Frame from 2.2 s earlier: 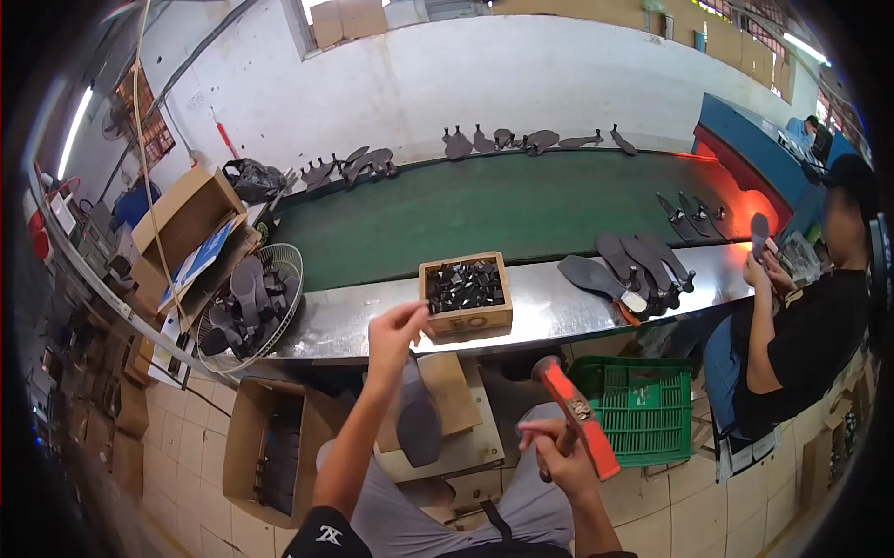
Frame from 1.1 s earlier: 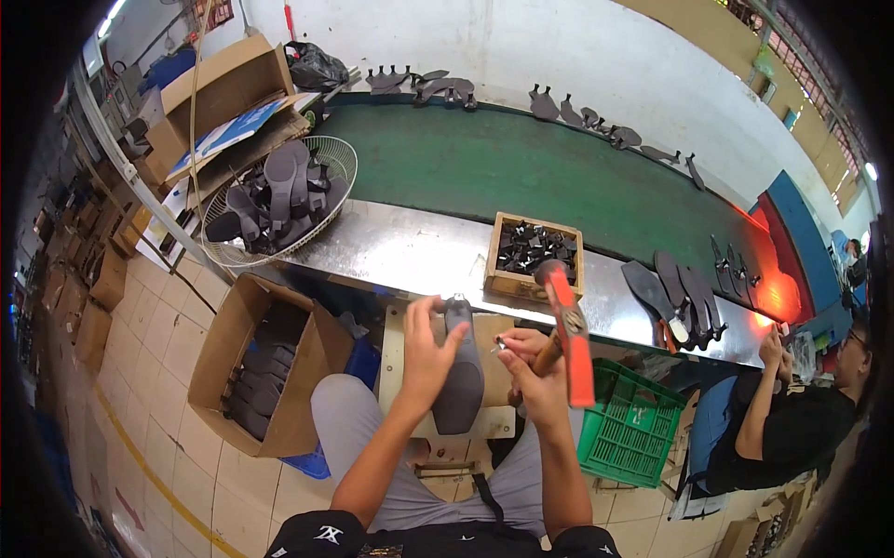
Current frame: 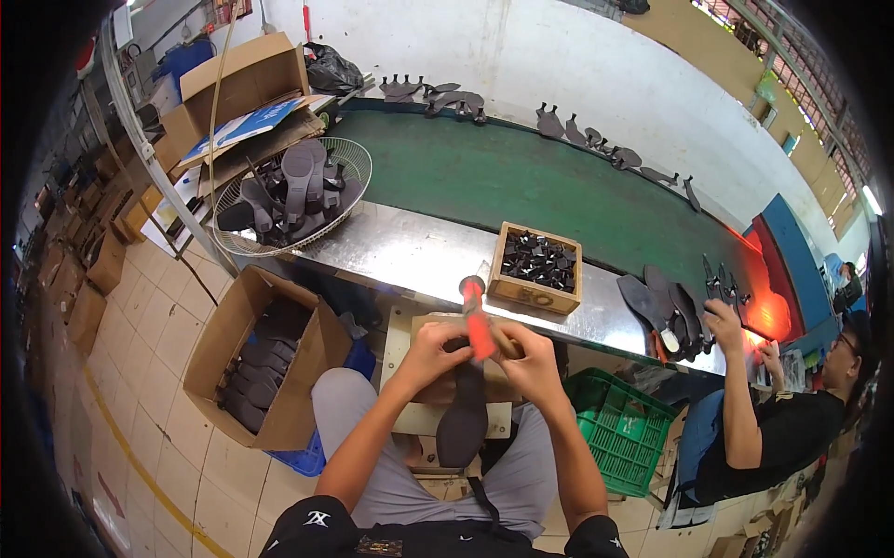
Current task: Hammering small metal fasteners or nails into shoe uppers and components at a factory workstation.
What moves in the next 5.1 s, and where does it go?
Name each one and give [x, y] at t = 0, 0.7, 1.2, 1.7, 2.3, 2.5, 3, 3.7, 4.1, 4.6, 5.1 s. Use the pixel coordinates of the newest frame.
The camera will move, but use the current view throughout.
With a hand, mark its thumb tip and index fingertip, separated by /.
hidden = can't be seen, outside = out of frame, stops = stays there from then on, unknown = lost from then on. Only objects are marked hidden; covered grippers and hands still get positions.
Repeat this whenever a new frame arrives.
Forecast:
red-headed hammer with wooden handle: [483, 328] [546, 357] [501, 358] [464, 362] [470, 371] [470, 371] [470, 371] [470, 371] [470, 371] [554, 439] [574, 434]
dark high-heel shoe sole: [465, 405] [464, 408] [468, 407] [482, 497] outside outside [303, 178] stops
dark high-heel shoe sole: hidden hidden hidden hidden hidden hidden hidden [684, 231] [438, 388] [469, 375] [472, 382]
small black heel tip with pin: [469, 341] [472, 343] [477, 384] [482, 439] [534, 533] [526, 523] hidden hidden hidden hidden hidden
left hand: [474, 352]/[475, 334] [472, 358]/[472, 328] [472, 365]/[462, 311] [484, 462]/[476, 460] [511, 554]/outside [513, 536]/[495, 536] [230, 166]/[226, 173] [416, 271]/[418, 225] [461, 378]/[450, 322] [484, 305]/[477, 266] [543, 272]/[542, 264]
right hand: [488, 347]/[493, 330] [531, 400]/[538, 369] [515, 396]/[517, 374] [480, 387]/[481, 357] [528, 546]/[522, 526] [530, 528]/[519, 506] [669, 357]/[657, 369] [660, 253]/[658, 241] [490, 395]/[546, 327] [554, 482]/[557, 473] [554, 431]/[549, 424]

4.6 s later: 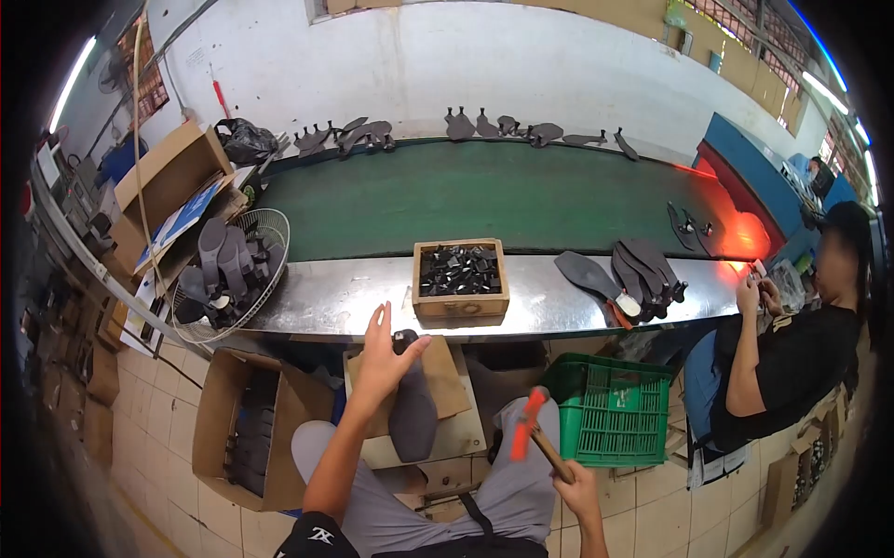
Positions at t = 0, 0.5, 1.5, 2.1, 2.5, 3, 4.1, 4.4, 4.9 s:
red-headed hammer with wooden handle: [539, 438] [547, 431] [467, 343] [422, 340] [406, 361] [437, 363] [419, 364] [425, 395] [425, 395]
dark high-heel shoe sole: [412, 402] [417, 408] [417, 408] [432, 419] [432, 424] [431, 429] [430, 498] [410, 542] outside
small black heel tip with pin: hidden hidden [431, 364] hidden hidden hidden [425, 427] [424, 477] [450, 516]
left hand: [414, 331]/[396, 296] [474, 279]/[471, 272] [430, 379]/[431, 359] [413, 373]/[409, 355] [415, 375]/[408, 356] [417, 370]/[414, 356] [423, 441]/[421, 432] [426, 494]/[427, 507] [451, 532]/[481, 548]
right hand: [550, 480]/[551, 471] [521, 435]/[514, 429] [439, 369]/[445, 359] [422, 364]/[426, 352] [422, 371]/[412, 354] [433, 388]/[437, 369] [433, 387]/[425, 355] [426, 447]/[407, 439] [460, 506]/[435, 525]

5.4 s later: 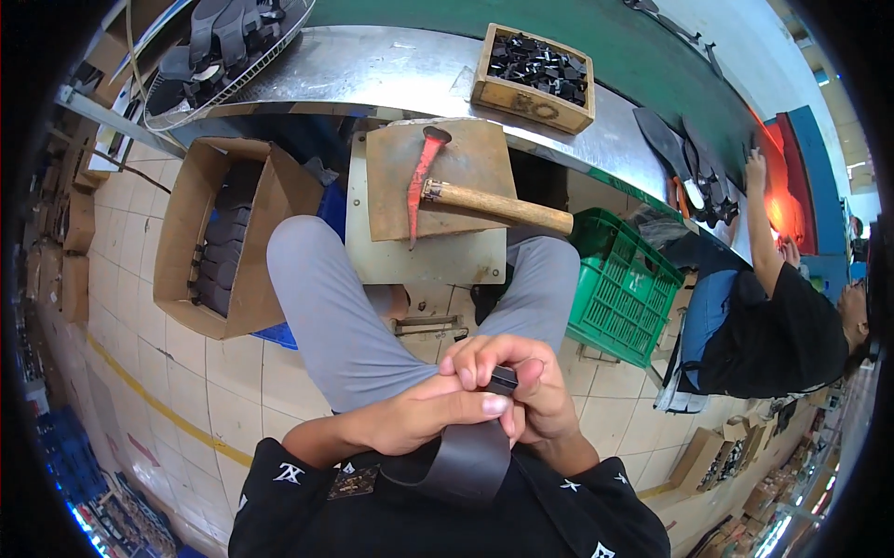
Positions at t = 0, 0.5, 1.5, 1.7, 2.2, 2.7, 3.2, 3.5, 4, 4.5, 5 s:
red-headed hammer with wooden handle: [461, 197] [461, 197] [461, 197] [461, 197] [457, 194] [571, 292] [604, 326] [644, 314] [631, 226] [487, 122] [466, 138]
dark high-heel shoe sole: [468, 463] [489, 462] [236, 16] stops
dark high-heel shoe sole: hidden hidden [720, 161] [717, 154] [345, 111] [466, 190] [481, 182] [481, 182] [481, 182] [456, 227] [458, 231]
small black heel tip with pin: hidden hidden hidden hidden hidden hidden hidden [535, 60] [544, 222] [457, 139] hidden
left hand: [502, 410]/[512, 441] [518, 399]/[525, 431] [261, 70]/[247, 49] [301, 73]/[295, 38] [419, 181]/[415, 80] [459, 180]/[419, 97] [503, 73]/[497, 66] [529, 68]/[522, 62] [522, 234]/[537, 190] [455, 160]/[448, 138] [452, 159]/[450, 135]
right hand: [552, 372]/[477, 388] [559, 363]/[482, 311] [707, 176]/[718, 176] [696, 138]/[705, 140] [511, 212]/[508, 146] [567, 315]/[569, 302] [595, 326]/[582, 326] [629, 316]/[627, 300] [550, 235]/[559, 213] [471, 145]/[473, 126] [474, 151]/[473, 130]

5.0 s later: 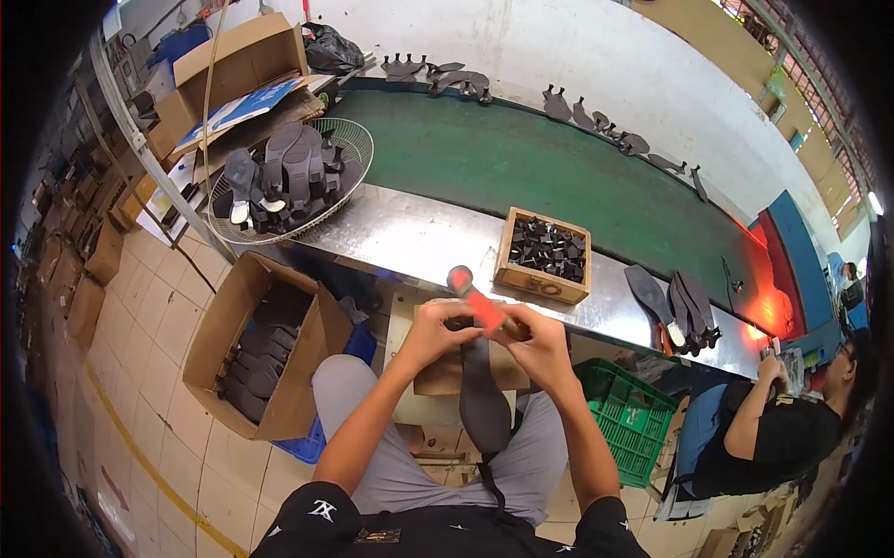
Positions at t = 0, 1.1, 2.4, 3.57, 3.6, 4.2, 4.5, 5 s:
red-headed hammer with wooden handle: [489, 314] [516, 356] [482, 376] [485, 382] [488, 385] [579, 458] [571, 430] [617, 374]
dark high-heel shoe sole: [481, 391] [476, 401] [403, 361] [301, 161] stops
dark high-heel shoe sole: hidden hidden hidden [436, 366] [440, 368] [472, 368] stops
left hand: [478, 332]/[478, 313] [475, 350]/[478, 314] [329, 287]/[339, 288] [464, 359]/[449, 305] [465, 351]/[447, 300] [515, 255]/[511, 246] [506, 255]/[506, 245] [541, 311]/[540, 301]
right hand: [497, 333]/[497, 316] [524, 377]/[529, 348] [606, 360]/[613, 349] [509, 400]/[531, 356] [521, 412]/[535, 373] [556, 461]/[550, 460] [550, 433]/[543, 430] [581, 379]/[581, 361]

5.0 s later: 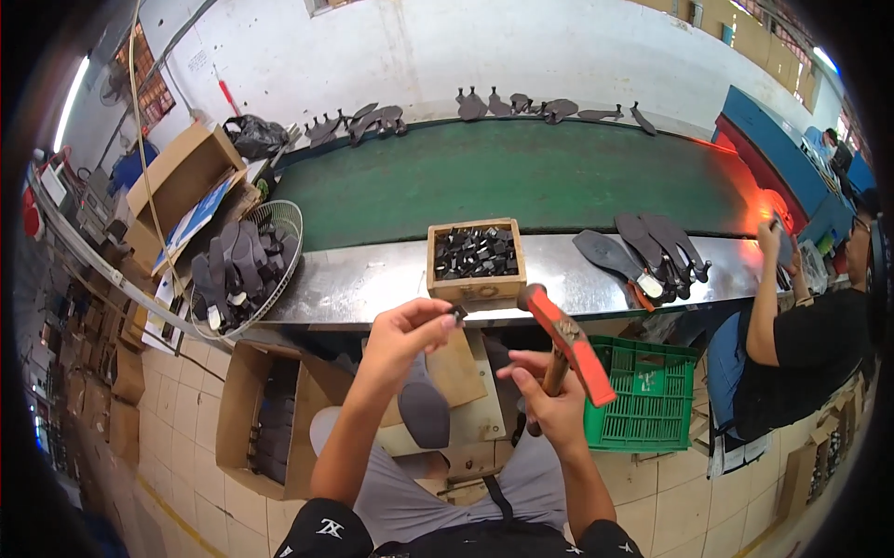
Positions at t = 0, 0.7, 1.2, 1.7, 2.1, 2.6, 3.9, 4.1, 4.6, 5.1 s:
red-headed hammer with wooden handle: [562, 357] [490, 357] [438, 320] [410, 349] [431, 348] [448, 360] [398, 402] [398, 402] [441, 380] [532, 333]
dark high-heel shoe sole: [422, 400] [422, 400] [449, 407] [448, 413] [445, 411] [447, 410] outside outside [446, 498] [453, 396]
small black heel tip with pin: [457, 312] [446, 390] [422, 346] [421, 349] [420, 351] [422, 349] [466, 535] [468, 549] [430, 433] [415, 350]
left hand: [450, 320]/[452, 310] [435, 397]/[416, 342] [427, 355]/[420, 338] [424, 362]/[415, 345] [424, 362]/[422, 346] [431, 371]/[398, 323] [450, 557]/[463, 557] outside [432, 458]/[428, 455] [426, 366]/[412, 344]
right hand: [518, 374]/[516, 355] [454, 391]/[455, 379] [432, 344]/[432, 332] [428, 356]/[422, 342] [446, 384]/[448, 355] [444, 397]/[443, 370] [470, 544]/[454, 522] outside/[463, 535] [477, 402]/[474, 364] [511, 401]/[502, 379]

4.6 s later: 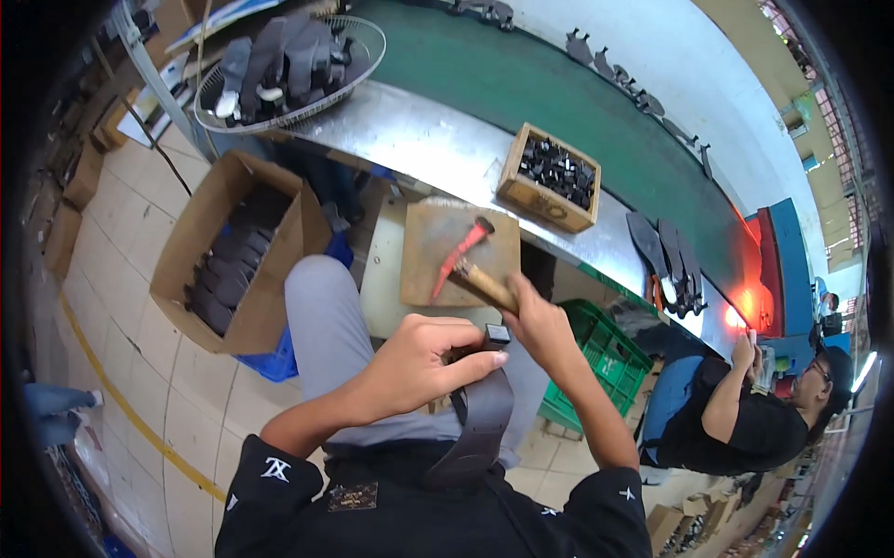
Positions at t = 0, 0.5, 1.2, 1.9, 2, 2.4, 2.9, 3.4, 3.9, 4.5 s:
red-headed hammer with wooden handle: [476, 276] [664, 281] [605, 247] [478, 287] stops
dark high-heel shoe sole: [482, 414] [474, 297] [482, 316] [500, 440] [505, 419] [596, 383] stops
small black heel tip with pin: [497, 333] [457, 233] [469, 257] [497, 378] [513, 349] [638, 361] hidden hidden hidden hidden
left hand: [496, 364]/[477, 358] [462, 255]/[455, 226] [459, 281]/[461, 264] [499, 405]/[497, 389] [518, 373]/[526, 338] [553, 363]/[565, 324] [514, 309]/[526, 293] [496, 293]/[500, 269] [484, 292]/[490, 270] [493, 292]/[499, 269]
right hand: [498, 314]/[514, 275] [611, 331]/[598, 307] [577, 300]/[565, 280] [544, 436]/[507, 397] [518, 449]/[507, 408] [601, 382]/[602, 375] [502, 357]/[526, 351] [507, 358]/[537, 352] [561, 356]/[567, 356] [684, 287]/[690, 288]

